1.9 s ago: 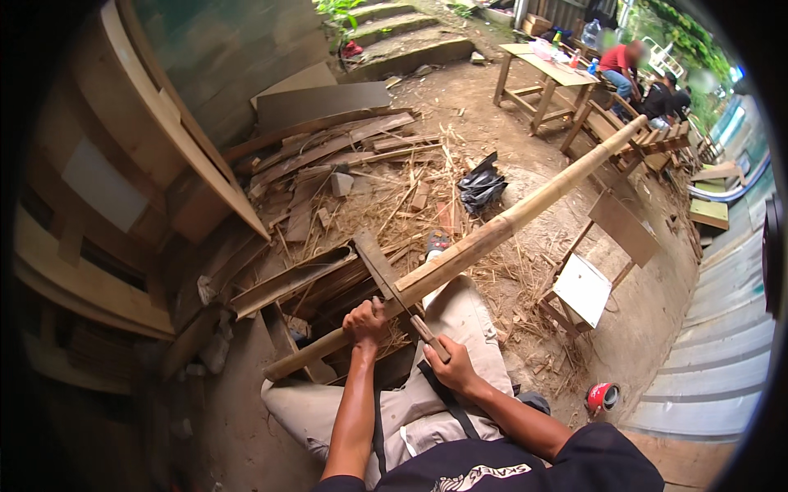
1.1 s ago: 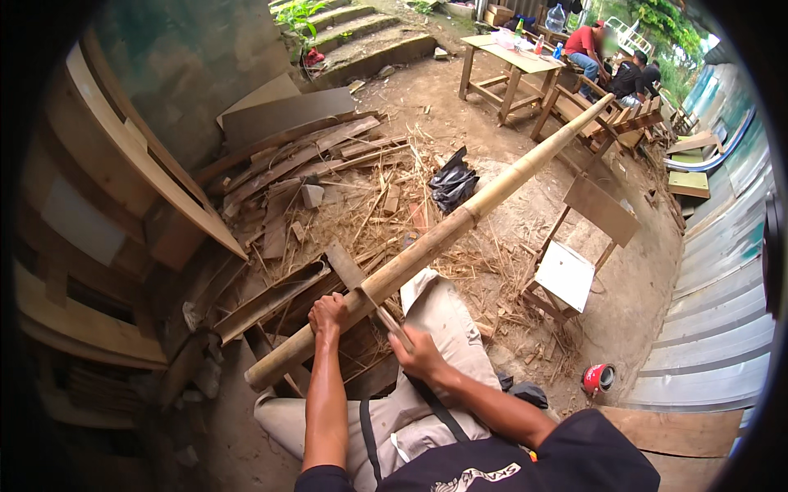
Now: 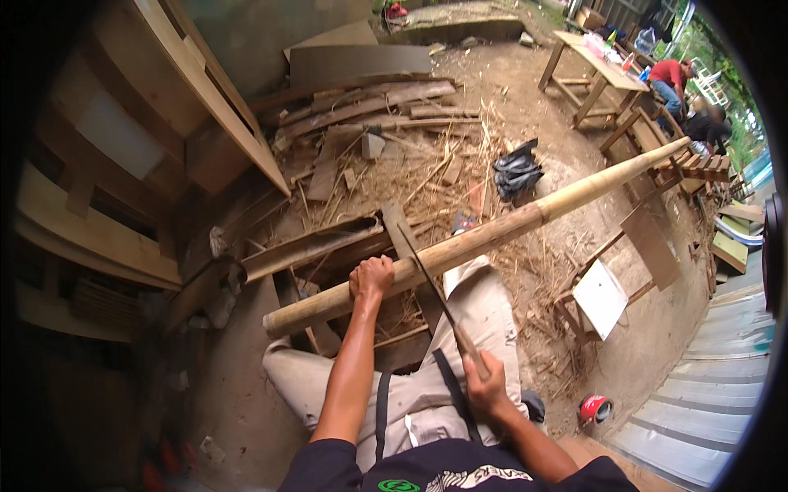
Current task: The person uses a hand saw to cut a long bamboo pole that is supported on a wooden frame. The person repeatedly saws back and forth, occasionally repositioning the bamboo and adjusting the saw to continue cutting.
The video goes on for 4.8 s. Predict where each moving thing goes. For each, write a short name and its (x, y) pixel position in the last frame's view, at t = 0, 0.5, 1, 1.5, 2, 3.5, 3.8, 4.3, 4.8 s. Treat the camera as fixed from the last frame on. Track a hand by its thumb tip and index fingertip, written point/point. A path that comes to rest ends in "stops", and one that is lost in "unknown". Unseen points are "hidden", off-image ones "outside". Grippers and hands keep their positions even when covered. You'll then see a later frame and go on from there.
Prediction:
hand saw with wooden handle: (443, 301) (447, 306) (459, 254) (391, 213) (403, 211) (326, 264) stops
long bamboo pole with a notched end: (490, 235) (492, 238) (501, 254) stops
left hand: (385, 257)/(380, 270) (387, 262)/(384, 275) (406, 300)/(400, 309) (363, 314)/(359, 315) (362, 316)/(358, 315) (284, 283)/(267, 279) (385, 291)/(369, 277) (409, 303)/(388, 296) (406, 300)/(387, 294)
right hand: (461, 348)/(462, 357) (471, 360)/(477, 368) (454, 274)/(457, 275) (379, 260)/(403, 250) (378, 264)/(399, 249) (420, 280)/(430, 268) (435, 301)/(435, 269) (437, 297)/(447, 280) (435, 294)/(441, 279)

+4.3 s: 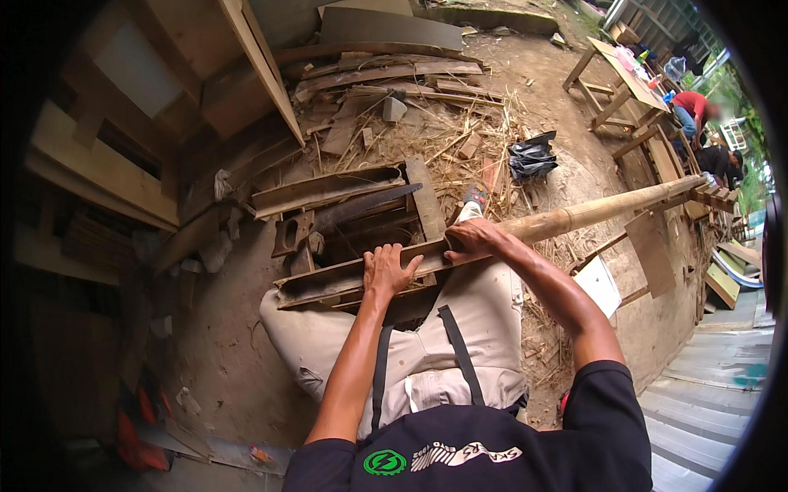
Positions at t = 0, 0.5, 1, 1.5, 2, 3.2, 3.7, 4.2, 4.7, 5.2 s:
long bamboo pole with a notched end: (517, 231) (519, 230) (522, 231) (519, 228) (512, 206) (498, 195) (490, 199) (488, 201) (486, 202) (479, 201)
left hand: (420, 258)/(399, 250) (417, 255)/(397, 248) (413, 256)/(395, 249) (416, 273)/(406, 241) (411, 232)/(387, 225) (380, 198)/(375, 208) (264, 250)/(270, 262) (267, 249)/(271, 253) (278, 237)/(271, 243) (290, 226)/(275, 224)
right hand: (449, 256)/(460, 242) (445, 255)/(453, 241) (444, 256)/(444, 239) (457, 248)/(448, 225) (445, 225)/(454, 206) (446, 197)/(456, 203) (425, 203)/(432, 202) (356, 237)/(374, 224) (358, 232)/(372, 219) (404, 243)/(409, 221)

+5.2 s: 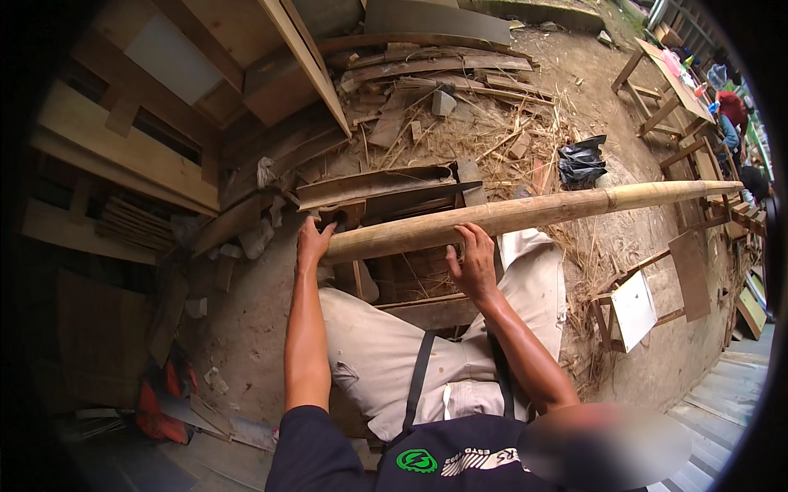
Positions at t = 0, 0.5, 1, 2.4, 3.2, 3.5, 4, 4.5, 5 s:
hand saw with wooden handle: (388, 205) (407, 228) (491, 229) (515, 282) (501, 195) (518, 251) (508, 247) (502, 250) (506, 264)
long bamboo pole with a notched end: (532, 212) (549, 210) (549, 210) (555, 214) (555, 212) (555, 206) (549, 203) (550, 195) (546, 194)
left hand: (335, 221)/(319, 217) (391, 243)/(375, 231) (475, 282)/(479, 268) (450, 216)/(443, 226) (448, 211)/(440, 221) (458, 204)/(446, 207) (473, 238)/(447, 204) (472, 217)/(442, 206) (472, 210)/(433, 210)
right hand: (452, 248)/(459, 226) (427, 249)/(434, 228) (513, 264)/(513, 252) (530, 316)/(533, 299) (518, 250)/(521, 234) (532, 300)/(536, 285) (512, 299)/(512, 310) (506, 302)/(505, 314) (513, 310)/(514, 324)

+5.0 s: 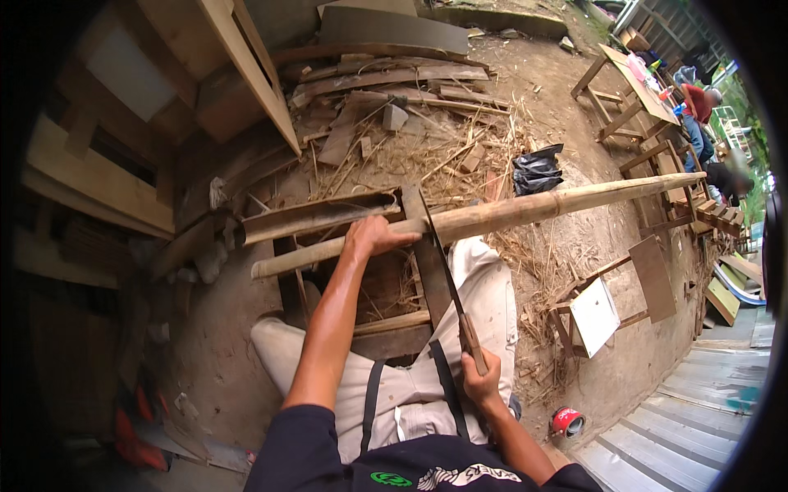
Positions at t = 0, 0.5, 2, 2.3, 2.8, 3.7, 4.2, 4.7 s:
hand saw with wooden handle: (453, 293) (450, 280) (504, 205) (509, 208) (506, 208) (518, 247) (512, 241) (465, 288)
long bamboo pole with a notched end: (496, 215) (504, 214) (539, 239) (526, 240) (525, 239) (497, 222) (495, 220) (497, 209)
left hand: (417, 237)/(379, 236) (414, 243)/(376, 236) (414, 277)/(388, 272) (392, 277)/(387, 270) (395, 269)/(389, 262) (401, 235)/(386, 238) (399, 269)/(384, 246) (404, 218)/(380, 241)
right hand: (460, 340)/(462, 353) (450, 331)/(451, 341) (433, 274)/(469, 257) (435, 275)/(468, 250) (441, 269)/(472, 254) (467, 292)/(491, 271) (466, 287)/(487, 264) (460, 344)/(454, 325)

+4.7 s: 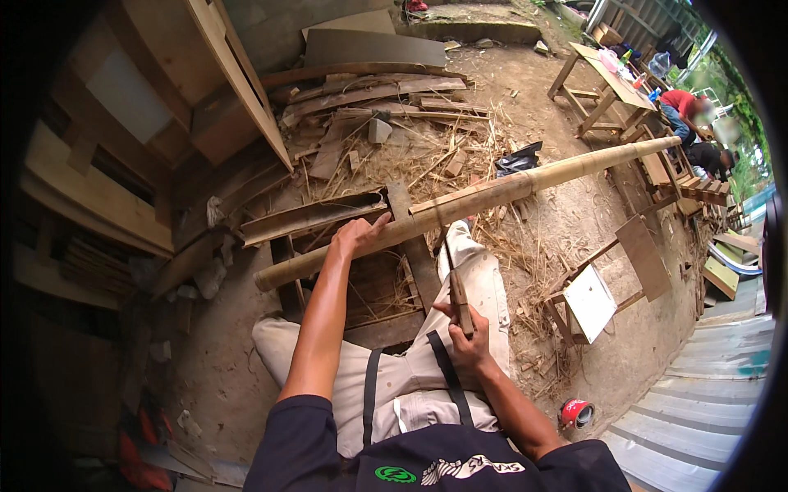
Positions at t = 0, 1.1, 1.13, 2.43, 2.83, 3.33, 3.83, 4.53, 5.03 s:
hand saw with wooden handle: (451, 268) (443, 274) (443, 277) (431, 182) (436, 187) (458, 193) (421, 257) (433, 291) (441, 309)
long bamboo pole with a notched end: (478, 200) (472, 204) (472, 207) (479, 206) (487, 211) (487, 221) (482, 223) stops
left hand: (391, 214)/(370, 240) (390, 250)/(371, 224) (390, 253)/(372, 228) (381, 231)/(359, 248) (383, 231)/(359, 242) (383, 233)/(366, 245) (388, 229)/(380, 242) stops
right hand: (452, 322)/(444, 304) (457, 323)/(460, 333) (459, 326)/(462, 336) (427, 207)/(438, 203) (430, 210)/(445, 207) (452, 220)/(463, 227) (449, 295)/(435, 306) (455, 340)/(445, 348) (469, 366)/(454, 367)

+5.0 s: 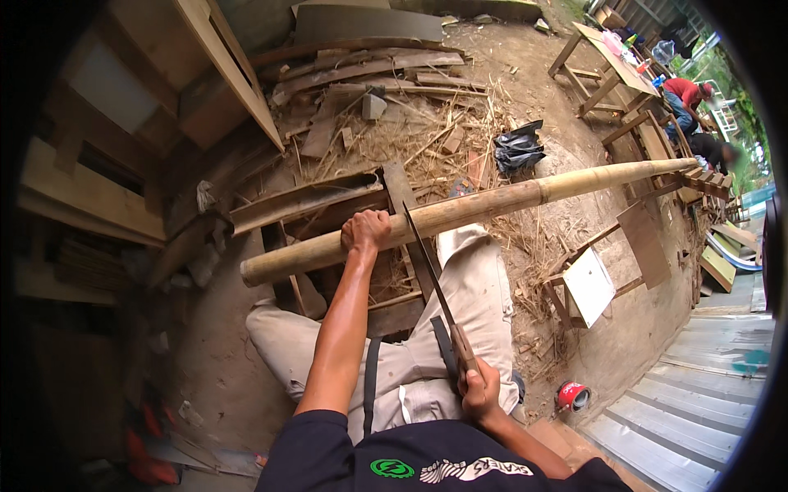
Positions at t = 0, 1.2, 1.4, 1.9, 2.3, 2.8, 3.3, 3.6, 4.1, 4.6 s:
hand saw with wooden handle: (442, 299) (412, 225) (444, 304) (441, 298) (443, 299) (439, 295) (452, 265) (452, 255) (455, 245) (458, 243)
long bamboo pole with a notched end: (480, 207) (478, 216) (475, 208) (476, 209) (478, 207) (478, 205) (478, 208) (482, 211) (491, 231) (491, 231)
left hand: (379, 212)/(374, 222) (385, 223)/(379, 235) (378, 209)/(372, 222) (378, 210)/(372, 224) (379, 209)/(372, 222) (376, 206)/(369, 220) (377, 212)/(369, 227) (382, 218)/(374, 230) (393, 267)/(388, 272) (398, 252)/(383, 258)
right hand: (472, 360)/(456, 359) (439, 279)/(433, 290) (474, 371)/(456, 365) (469, 359)/(452, 353) (471, 361)/(453, 350) (466, 354)/(446, 341) (475, 345)/(466, 342) (467, 324)/(462, 329) (459, 307)/(463, 316) (460, 300)/(463, 309)

